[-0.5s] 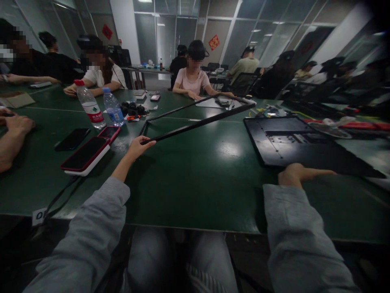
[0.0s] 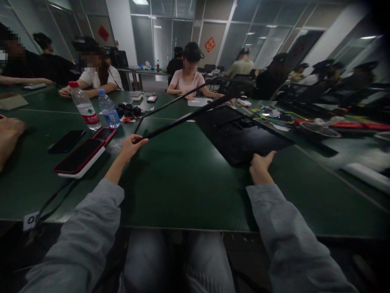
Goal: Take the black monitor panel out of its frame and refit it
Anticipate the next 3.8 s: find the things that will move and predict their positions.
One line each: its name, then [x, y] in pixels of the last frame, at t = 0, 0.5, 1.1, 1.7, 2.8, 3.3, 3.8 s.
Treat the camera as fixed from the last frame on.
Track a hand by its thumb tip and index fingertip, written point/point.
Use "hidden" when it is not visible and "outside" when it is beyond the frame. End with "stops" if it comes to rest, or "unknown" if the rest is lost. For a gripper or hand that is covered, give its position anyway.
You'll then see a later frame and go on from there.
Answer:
black rectangular monitor frame: [182, 112] [195, 126] [190, 136] [189, 135] [183, 139] stops
left hand: [149, 141]/[143, 139] [154, 148]/[147, 145] [154, 156]/[149, 152] [146, 144]/[141, 136] [139, 144]/[135, 147] [139, 142]/[135, 147] [137, 140]/[135, 145]

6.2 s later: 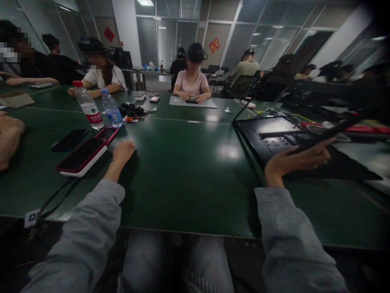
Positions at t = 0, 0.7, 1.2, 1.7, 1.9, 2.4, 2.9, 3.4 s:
black rectangular monitor frame: hidden [192, 133] [180, 140] [180, 143] [181, 144] [185, 123] [184, 131] [182, 145]
left hand: [132, 146]/[133, 151] [143, 137]/[134, 131] [139, 142]/[136, 143] [137, 144]/[134, 145] [137, 145]/[135, 146] [127, 131]/[122, 128] [137, 140]/[134, 138] [140, 147]/[136, 147]

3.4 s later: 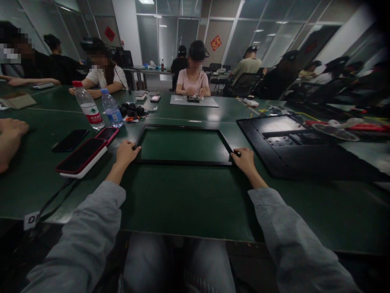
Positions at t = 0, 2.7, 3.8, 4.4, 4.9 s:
black rectangular monitor frame: [183, 145] [189, 130] [182, 135] [180, 138] [177, 141]
black monitor panel: [290, 145] [269, 135] [178, 141] stops
left hand: [140, 147]/[136, 147] [151, 150]/[147, 147] [146, 159]/[142, 154] [144, 159]/[137, 160] [129, 139]/[124, 134]
right hand: [231, 153]/[231, 151] [264, 154]/[294, 153] [232, 148]/[233, 138] [230, 150]/[229, 141] [228, 151]/[228, 143]

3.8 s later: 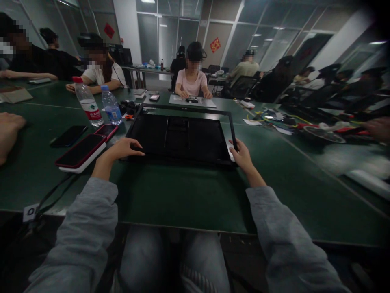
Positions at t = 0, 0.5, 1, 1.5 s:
left hand: [145, 155]/[142, 151] [143, 156]/[136, 157] [129, 136]/[123, 131] [131, 140]/[127, 140]

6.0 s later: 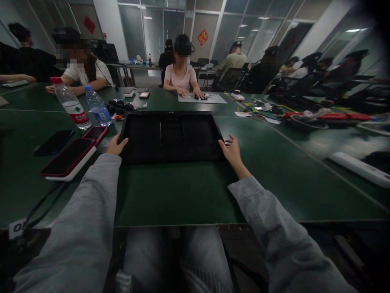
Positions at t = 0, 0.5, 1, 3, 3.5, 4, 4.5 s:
black rectangular monitor frame: [171, 136] [170, 133] [174, 137] hidden [206, 102] [179, 127] [175, 134]
black monitor panel: [171, 137] [170, 134] [174, 137] [272, 134] stops
right hand: [221, 142]/[227, 135] [215, 140]/[217, 132] [219, 142]/[226, 132] unknown

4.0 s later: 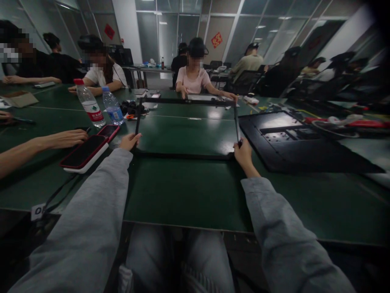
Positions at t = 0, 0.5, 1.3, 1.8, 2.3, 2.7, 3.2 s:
black rectangular monitor frame: [188, 129] [183, 136] [183, 140] stops
left hand: [142, 133]/[141, 138] [136, 141]/[135, 143] [139, 143]/[136, 146] [139, 143]/[136, 147] [139, 144]/[135, 147] [139, 144]/[136, 146] [148, 149]/[143, 137]
right hand: [236, 144]/[240, 137] [228, 147]/[229, 138] [228, 149]/[229, 141] [228, 149]/[229, 141] [228, 149]/[229, 141] [228, 149]/[228, 141] [235, 146]/[234, 140]

